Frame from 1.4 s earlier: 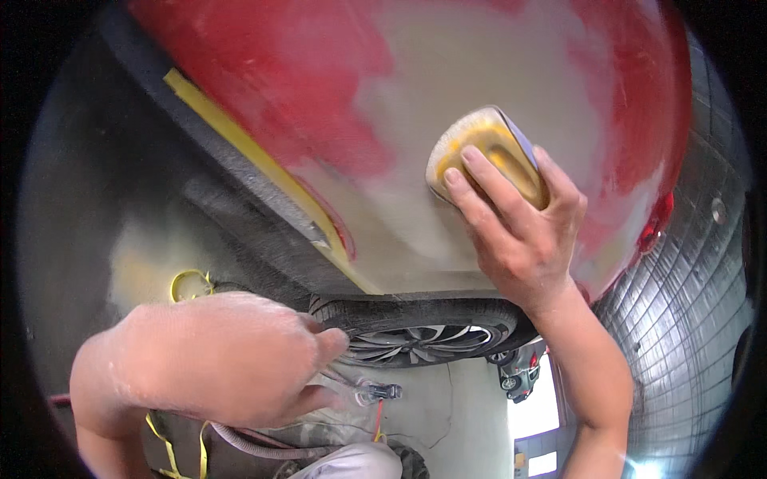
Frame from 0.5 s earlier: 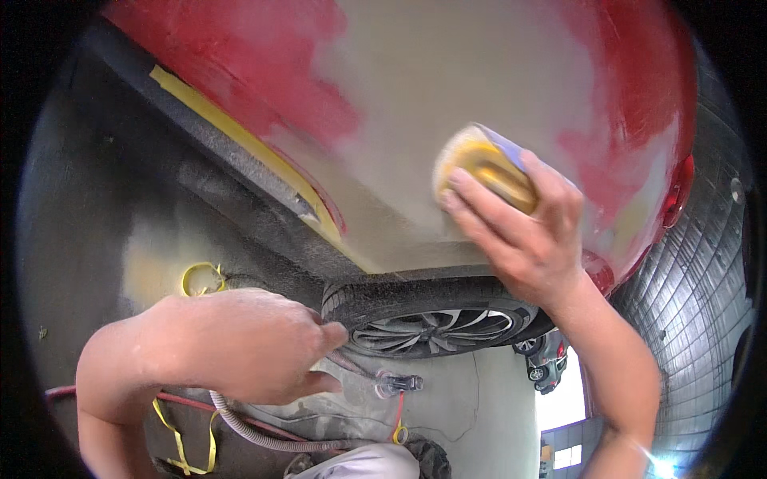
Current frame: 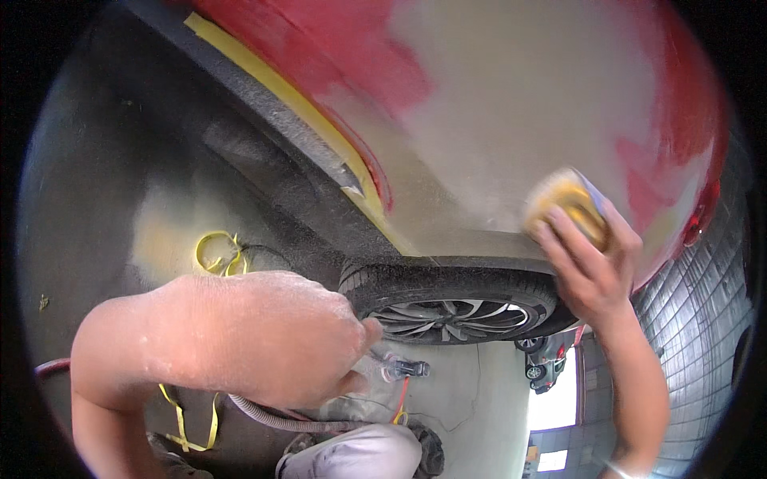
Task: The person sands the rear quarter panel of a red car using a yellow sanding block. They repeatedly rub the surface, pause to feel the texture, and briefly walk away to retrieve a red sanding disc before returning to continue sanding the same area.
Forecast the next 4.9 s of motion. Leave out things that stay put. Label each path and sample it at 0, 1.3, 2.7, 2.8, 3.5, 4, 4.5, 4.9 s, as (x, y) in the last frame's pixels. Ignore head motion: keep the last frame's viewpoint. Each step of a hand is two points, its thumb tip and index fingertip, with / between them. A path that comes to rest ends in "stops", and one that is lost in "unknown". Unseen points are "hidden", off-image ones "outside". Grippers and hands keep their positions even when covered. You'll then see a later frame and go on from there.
yellow sanding block: (568, 213) (525, 236) (490, 155) (472, 123) (478, 110) (486, 63) (553, 206) (535, 218)
left hand: (356, 384)/(333, 343) (371, 390)/(355, 352) (357, 397)/(344, 354) (356, 392)/(343, 348) (362, 391)/(343, 352) (364, 386)/(349, 347) (373, 385)/(359, 348) (353, 377)/(335, 332)
right hand: (549, 250)/(535, 223) (508, 270)/(494, 240) (495, 223)/(468, 193) (481, 204)/(451, 173) (488, 189)/(458, 150) (512, 157)/(472, 117) (537, 237)/(513, 207) (523, 248)/(499, 220)

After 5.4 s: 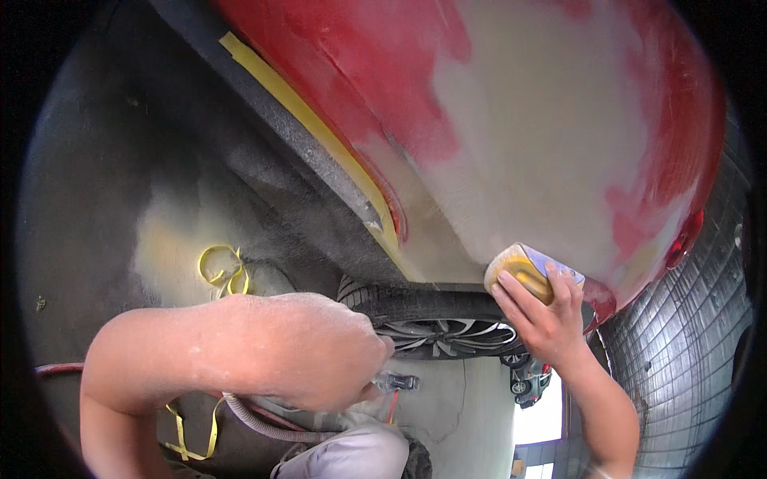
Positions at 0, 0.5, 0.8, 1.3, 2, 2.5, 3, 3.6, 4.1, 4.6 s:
yellow sanding block: (530, 275) (562, 291) (573, 274) (589, 290) (565, 270) (587, 270) (561, 267) (590, 277) (530, 261) (510, 257)
left hand: (372, 394)/(357, 356) (368, 392)/(347, 357) (374, 399)/(351, 360) (343, 382)/(324, 341) (356, 393)/(334, 354) (341, 389)/(327, 351) (342, 386)/(331, 348) (336, 398)/(320, 356) (366, 409)/(341, 371) (357, 407)/(340, 363)
right hand: (515, 302)/(497, 280) (533, 298)/(557, 276) (536, 278)/(567, 260) (561, 280)/(594, 269) (531, 274)/(558, 257) (552, 269)/(585, 257) (538, 269)/(575, 257) (564, 268)/(598, 261) (505, 268)/(535, 252) (476, 264)/(499, 247)

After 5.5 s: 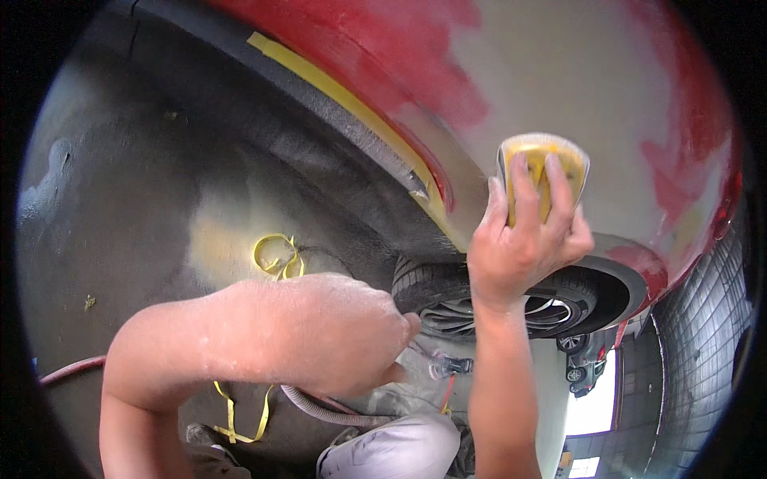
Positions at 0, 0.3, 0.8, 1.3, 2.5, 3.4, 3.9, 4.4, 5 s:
yellow sanding block: (542, 180) (555, 199) (576, 236) (418, 378) (405, 392) (618, 248) (591, 237) (562, 227) (560, 225)
left hand: (395, 374)/(374, 335) (395, 382)/(377, 343) (382, 369)/(378, 323) (459, 170)/(491, 98) (491, 283)/(510, 225) (380, 184)/(420, 151) (379, 194)/(417, 159) (386, 200)/(424, 168) (391, 201)/(421, 176)
right hand: (500, 200)/(519, 169) (509, 207)/(532, 181) (540, 240)/(565, 222) (400, 408)/(428, 370) (406, 421)/(411, 380) (597, 256)/(637, 237) (557, 237)/(597, 215) (531, 234)/(566, 209) (532, 231)/(573, 209)

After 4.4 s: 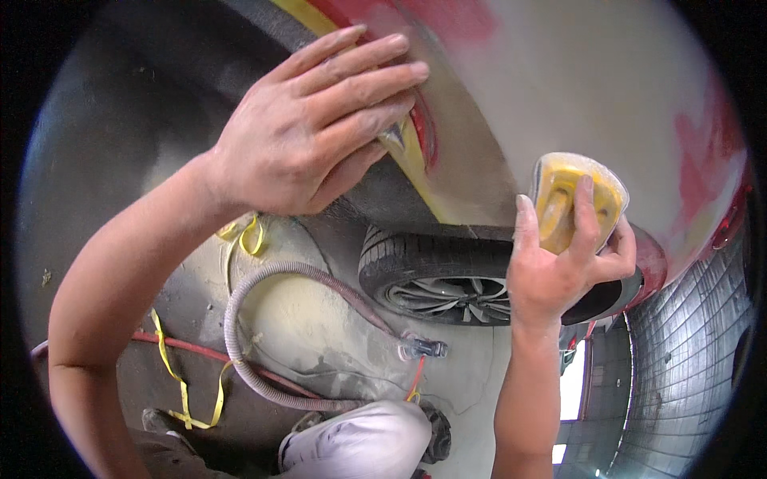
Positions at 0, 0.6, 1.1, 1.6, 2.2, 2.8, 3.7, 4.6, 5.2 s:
yellow sanding block: (576, 202) (574, 199) (568, 186) (509, 25) (556, 196) (555, 208) (604, 326) (324, 401) (317, 402)
left hand: (352, 144)/(407, 102) (359, 147)/(402, 113) (369, 143)/(403, 114) (338, 54)/(372, 13) (304, 43)/(336, 3) (302, 49)/outside (398, 113)/(450, 54) (461, 244)/(488, 182) (418, 197)/(426, 108)
right hand: (535, 207)/(586, 179) (536, 204)/(595, 180) (530, 193)/(592, 167) (460, 66)/outside (509, 200)/(577, 176) (506, 208)/(571, 186) (570, 325)/(628, 309) (334, 451)/(314, 415) (332, 447)/(308, 412)

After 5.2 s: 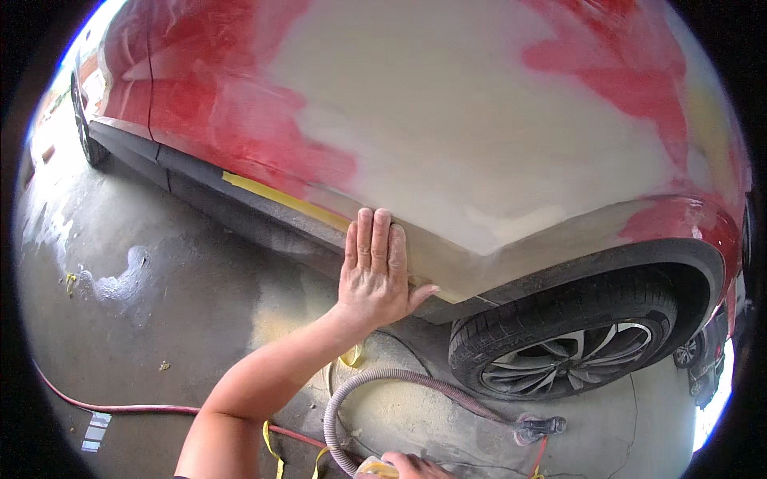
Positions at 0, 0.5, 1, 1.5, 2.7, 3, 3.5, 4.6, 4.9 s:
yellow sanding block: (376, 469) (379, 470) (489, 439) (628, 346) (656, 250) (559, 265) (622, 249) (658, 248) (562, 274)
left hand: (434, 289)/(391, 223) (501, 316)/(474, 258) (550, 313)/(551, 251) (487, 327)/(494, 278) (411, 349)/(425, 297) (421, 346)/(438, 296) (412, 343)/(429, 293) (412, 344)/(435, 295) unknown
right hand: outside/(363, 474) outside/(367, 476) outside/(363, 465) (609, 364)/(658, 322) (601, 275)/(621, 229) (542, 291)/(552, 251) (591, 272)/(616, 223) (620, 263)/(653, 222) (553, 295)/(556, 262)

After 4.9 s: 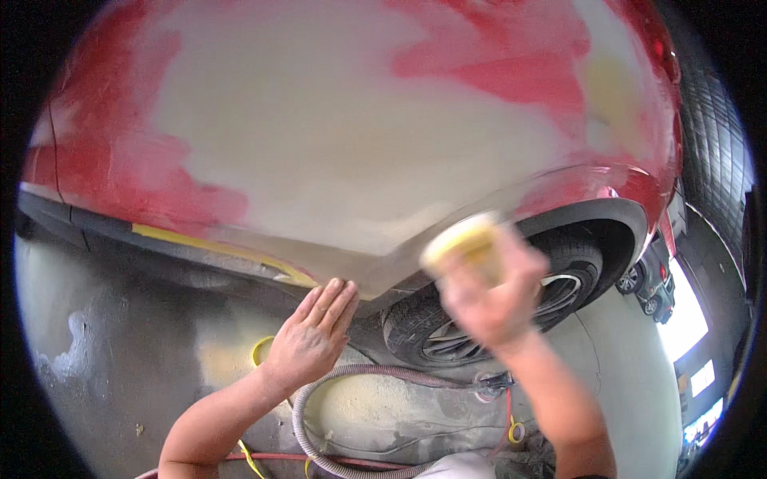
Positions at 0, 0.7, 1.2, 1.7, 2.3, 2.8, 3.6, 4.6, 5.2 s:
yellow sanding block: (466, 253) (416, 273) (480, 242) (429, 268) (469, 251) (414, 273) (423, 270) (454, 251) (609, 223)
right hand: (463, 272)/(456, 246) (415, 293)/(396, 274) (457, 263)/(461, 226) (418, 289)/(404, 264) (442, 274)/(441, 240) (405, 296)/(394, 271) (418, 289)/(430, 241) (451, 267)/(453, 239) (591, 227)/(622, 198)

